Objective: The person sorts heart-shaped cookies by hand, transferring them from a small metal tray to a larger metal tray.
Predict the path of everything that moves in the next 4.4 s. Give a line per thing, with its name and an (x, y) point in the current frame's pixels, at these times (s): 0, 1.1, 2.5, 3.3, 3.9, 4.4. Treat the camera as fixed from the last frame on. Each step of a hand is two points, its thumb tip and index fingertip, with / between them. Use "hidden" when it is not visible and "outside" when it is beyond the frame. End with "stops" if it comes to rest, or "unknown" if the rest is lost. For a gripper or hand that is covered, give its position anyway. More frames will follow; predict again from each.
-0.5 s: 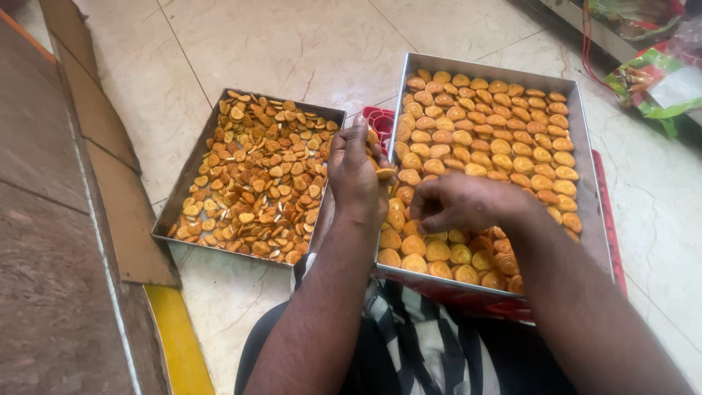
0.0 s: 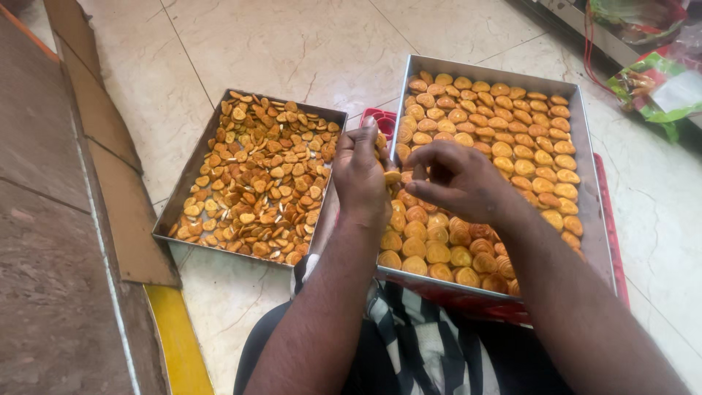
handful of golden cookies: (381, 148) (388, 155) (415, 174) (419, 177) (395, 164) (398, 168)
golden heart-shaped cookie: (392, 177) (442, 226) hidden hidden hidden hidden
golden heart-shaped cookie: hidden hidden (421, 200) (434, 201) (471, 214) (460, 229)
left hand: (367, 122)/(371, 132) (379, 123)/(382, 135) (396, 153)/(418, 159) (403, 153)/(415, 160) (382, 139)/(391, 150) (389, 141)/(395, 152)
right hand: (412, 188)/(413, 170) (448, 226)/(442, 210) (434, 208)/(438, 193) (450, 209)/(436, 185) (482, 210)/(479, 195) (466, 232)/(465, 221)

